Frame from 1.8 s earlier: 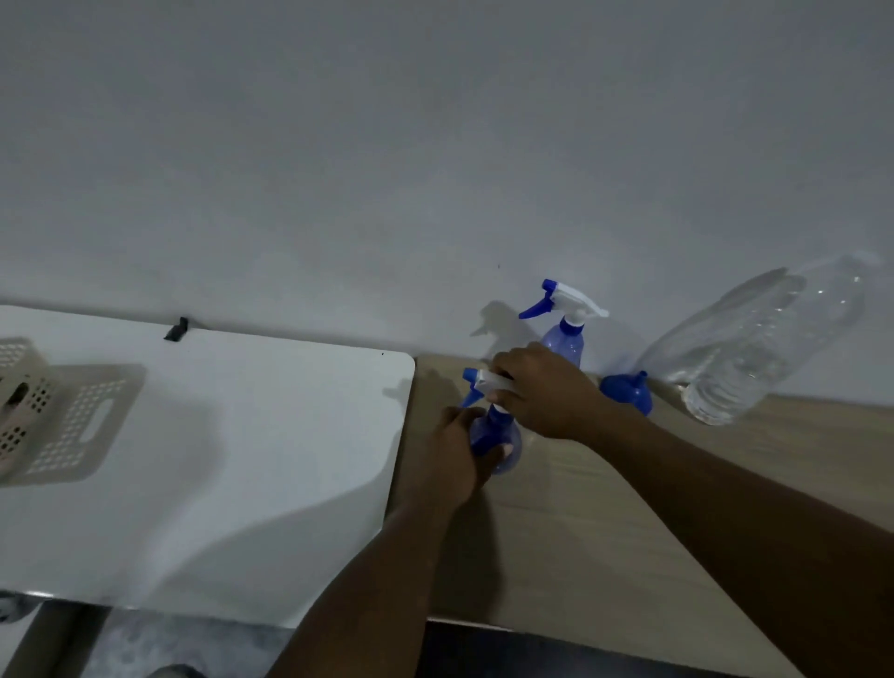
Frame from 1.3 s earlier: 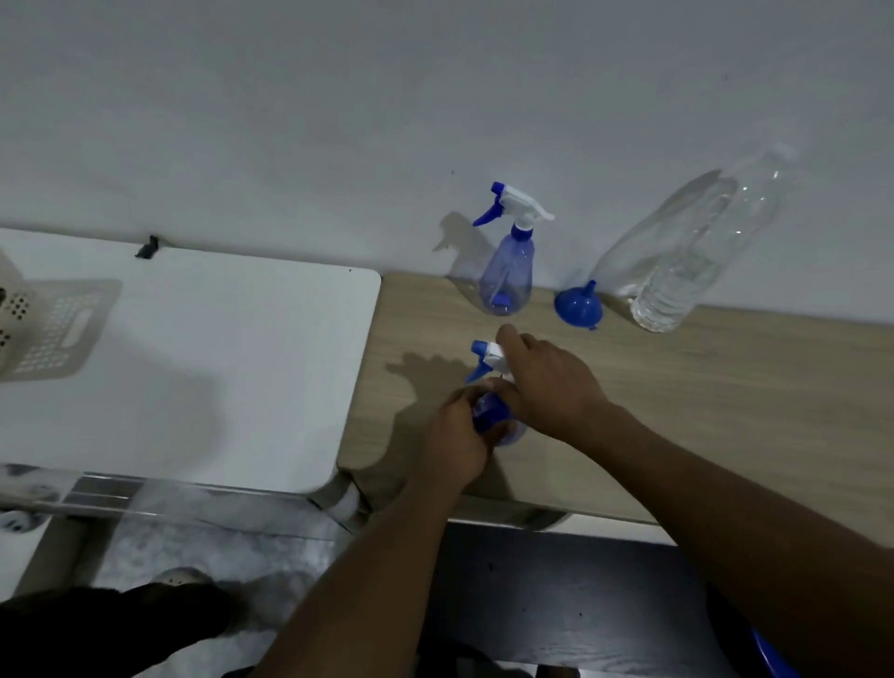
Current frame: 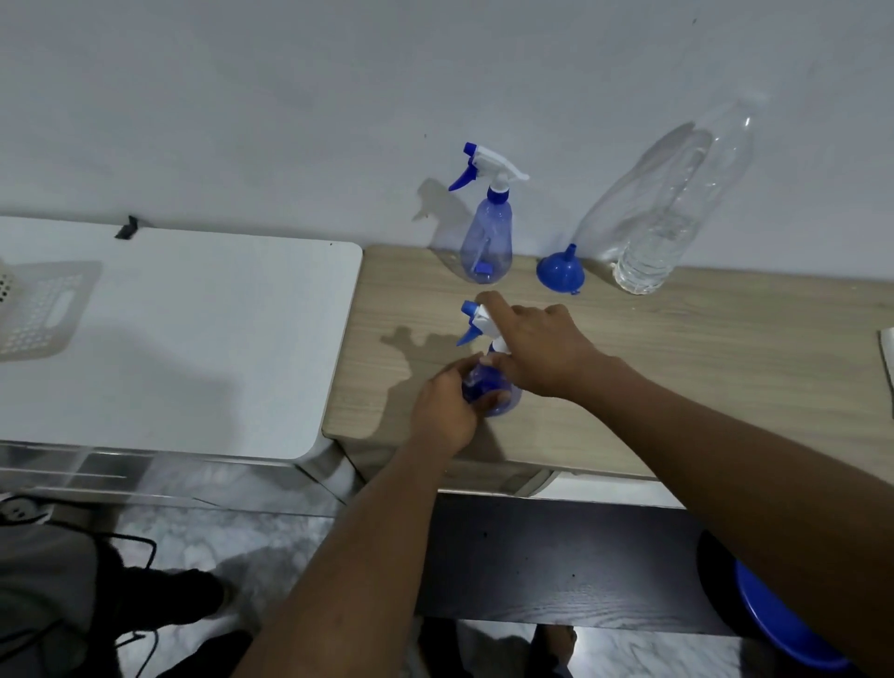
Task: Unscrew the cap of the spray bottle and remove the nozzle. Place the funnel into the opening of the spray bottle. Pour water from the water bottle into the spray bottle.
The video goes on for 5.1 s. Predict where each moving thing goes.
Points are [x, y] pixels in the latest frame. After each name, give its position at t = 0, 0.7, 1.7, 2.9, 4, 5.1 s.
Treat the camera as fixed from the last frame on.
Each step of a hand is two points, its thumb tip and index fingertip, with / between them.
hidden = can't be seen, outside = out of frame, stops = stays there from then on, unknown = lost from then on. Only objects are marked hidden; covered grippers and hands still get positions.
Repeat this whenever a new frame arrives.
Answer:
round blue spray bottle: [492, 389] [495, 386] [497, 384] [499, 347] [494, 383] [508, 380]
white spray nozzle with light blue trigger: [482, 320] [570, 209] [548, 399] stops
blue funnel: [562, 271] [562, 271] [562, 271] [546, 309] [505, 325] [530, 329]
left hand: [506, 395]/[483, 361] [513, 394]/[487, 357] [510, 389]/[482, 355] [512, 354]/[486, 325] [504, 386]/[483, 358] [541, 446]/[523, 449]
right hand: [484, 360]/[476, 301] [567, 252]/[571, 225] [550, 421]/[551, 383] [541, 321]/[550, 293] [506, 367]/[530, 338] [640, 283]/[648, 279]

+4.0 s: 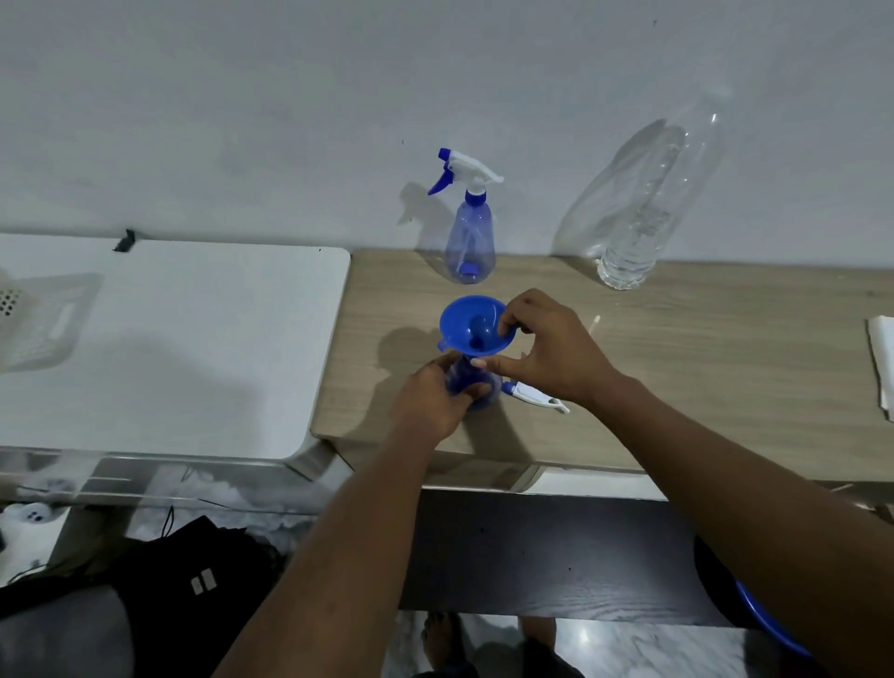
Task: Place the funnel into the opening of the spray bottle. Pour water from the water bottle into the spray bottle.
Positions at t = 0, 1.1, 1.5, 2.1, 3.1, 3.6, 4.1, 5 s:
large clear water bottle: [662, 196] [662, 196] [662, 196] [687, 227] [677, 320] [662, 319] [664, 313] [662, 304]
white bottle cap: [717, 94] [717, 94] [731, 102] [757, 116] [763, 215] [814, 160] [696, 381] [692, 391]
left hand: [484, 385]/[464, 357] [519, 443]/[501, 446] [693, 280]/[651, 256] [778, 231]/[667, 182] [750, 326]/[679, 283] [745, 331]/[676, 284] [748, 334]/[686, 284] [681, 208]/[599, 192]
right hand: [478, 366]/[502, 337] [609, 281]/[617, 277] [716, 108]/[742, 63] [733, 115]/[749, 106] [741, 234]/[752, 211] [790, 182]/[786, 156] [692, 391]/[690, 379] [671, 318]/[679, 274]

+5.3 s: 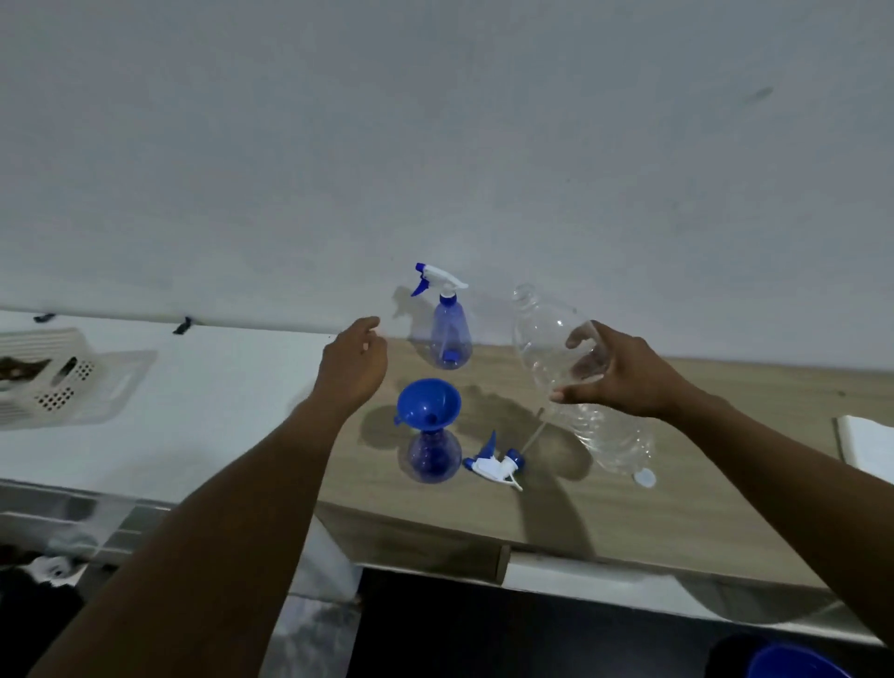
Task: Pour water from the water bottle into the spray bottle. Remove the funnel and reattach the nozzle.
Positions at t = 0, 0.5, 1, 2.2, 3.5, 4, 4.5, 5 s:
large clear water bottle: [580, 380] [546, 430] [555, 430] [548, 413] [532, 409] [556, 391] [581, 390] [585, 387]
left hand: [377, 336]/[377, 320] [448, 470]/[421, 421] [442, 466]/[437, 439] [444, 466]/[437, 437] [445, 465]/[441, 439] [447, 459]/[418, 433] [564, 503]/[532, 455] [594, 445]/[555, 394]
right hand: [554, 401]/[569, 350] [524, 453]/[532, 399] [530, 451]/[540, 390] [534, 437]/[535, 376] [510, 427]/[536, 383] [531, 405]/[576, 370] [570, 405]/[597, 380] [635, 466]/[630, 441]

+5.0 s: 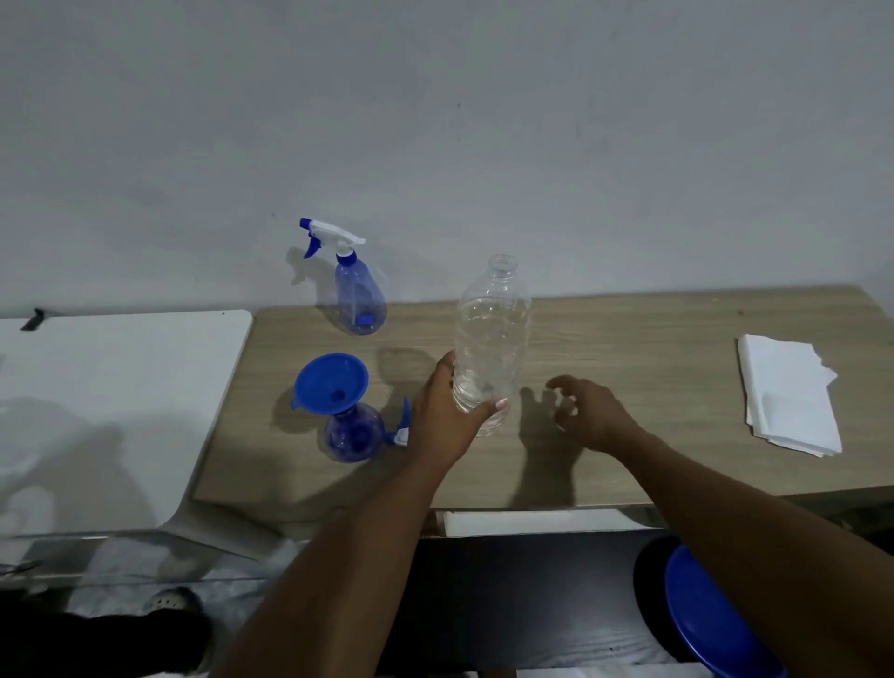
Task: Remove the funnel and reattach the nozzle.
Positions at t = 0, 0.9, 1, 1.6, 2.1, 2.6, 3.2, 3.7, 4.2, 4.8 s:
round blue spray bottle: [355, 432] [355, 432] [355, 432] [351, 432] [350, 431] [338, 433] stops
white spray nozzle with light blue trigger: [401, 435] [401, 435] [401, 435] [401, 435] [401, 435] [401, 435] [401, 435] [401, 435] [399, 433] [387, 376]
blue funnel: [331, 384] [331, 384] [331, 384] [321, 380] [323, 367] [347, 380] [370, 361] [378, 381] [366, 390] [366, 390]
large clear water bottle: [492, 344] [514, 348] stops
left hand: [508, 403]/[466, 353] [433, 446]/[424, 469] [389, 461]/[375, 489] [361, 442]/[343, 417] [360, 445]/[342, 410] [343, 446]/[329, 411] stops
right hand: [555, 414]/[549, 389] [529, 442]/[548, 456] [487, 458]/[506, 468] [308, 417]/[318, 355] [299, 406]/[312, 341] [315, 370]/[343, 357] [348, 359]/[388, 359] [355, 401]/[399, 373] [387, 438]/[406, 402] [397, 376]/[397, 371]

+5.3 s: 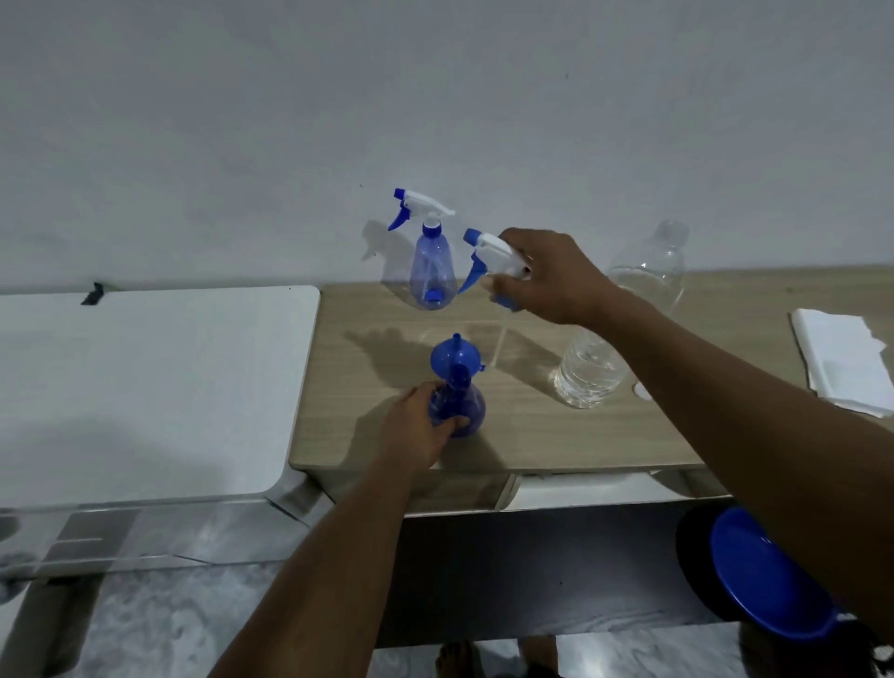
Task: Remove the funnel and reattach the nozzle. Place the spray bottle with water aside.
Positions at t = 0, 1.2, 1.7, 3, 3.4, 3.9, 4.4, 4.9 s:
round blue spray bottle: [457, 407] [456, 409] [457, 411] [549, 487] [621, 526] [603, 498] [547, 470] [432, 314]
white spray nozzle with light blue trigger: [496, 256] [445, 350] [445, 351] [521, 391] [562, 416] [523, 401] [470, 382] [442, 221]
left hand: [469, 422]/[447, 388] [461, 422]/[443, 388] [450, 427]/[443, 396] [550, 487]/[528, 457] [435, 487]/[408, 464] [359, 457]/[353, 430] [334, 433]/[335, 410] [342, 351]/[346, 334]
right hand: [487, 279]/[500, 270] [452, 384]/[448, 351] [445, 381]/[450, 347] [496, 413]/[501, 401] [531, 428]/[527, 435] [494, 411]/[496, 414] [447, 398]/[459, 403] [443, 240]/[455, 242]

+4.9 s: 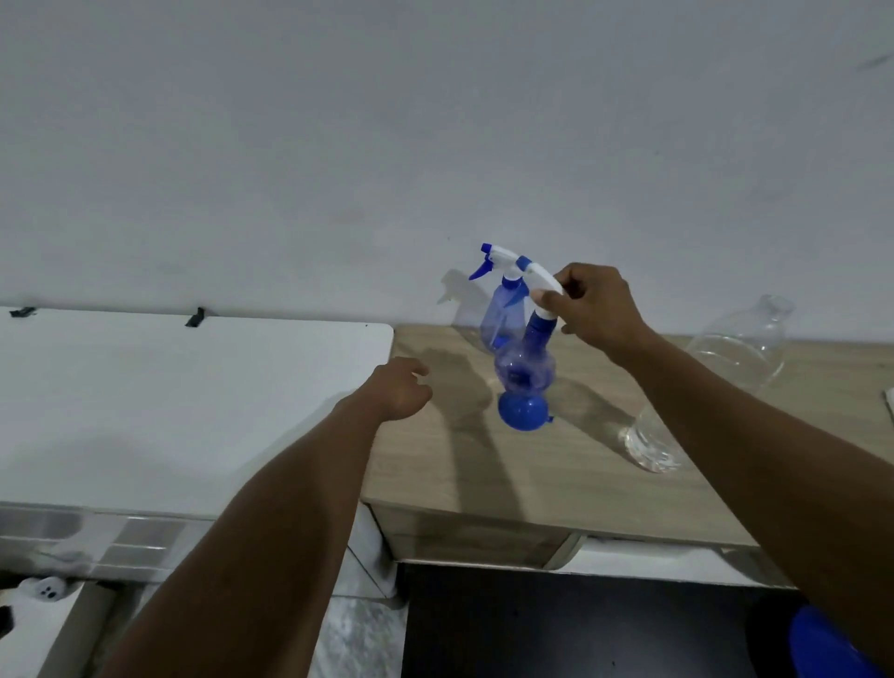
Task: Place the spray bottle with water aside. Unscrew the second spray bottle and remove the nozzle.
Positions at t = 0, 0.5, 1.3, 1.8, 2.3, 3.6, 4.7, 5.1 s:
round blue spray bottle: [525, 366] [564, 325] [562, 323] [561, 332] stops
white spray nozzle with light blue trigger: [542, 280] [563, 268] [550, 272] [571, 280] stops
tapered blue spray bottle: [501, 316] [501, 316] [501, 316] [500, 335] [498, 402] [506, 446] stops
white spray nozzle with dark blue trigger: [500, 260] [500, 260] [500, 260] [486, 267] [481, 321] [499, 378] [506, 369] [603, 216]
left hand: [425, 391]/[426, 375] [470, 345]/[464, 326] [478, 339]/[466, 321] [494, 349]/[467, 325] [518, 405]/[495, 393] [522, 454]/[497, 427] [537, 465]/[506, 419] [539, 467]/[512, 422]
right hand: [538, 296]/[548, 299] [567, 275]/[571, 268] [540, 274]/[546, 245] [493, 285]/[498, 267] [489, 350]/[498, 326] [500, 411]/[506, 375] [513, 407]/[511, 376] [621, 248]/[611, 248]

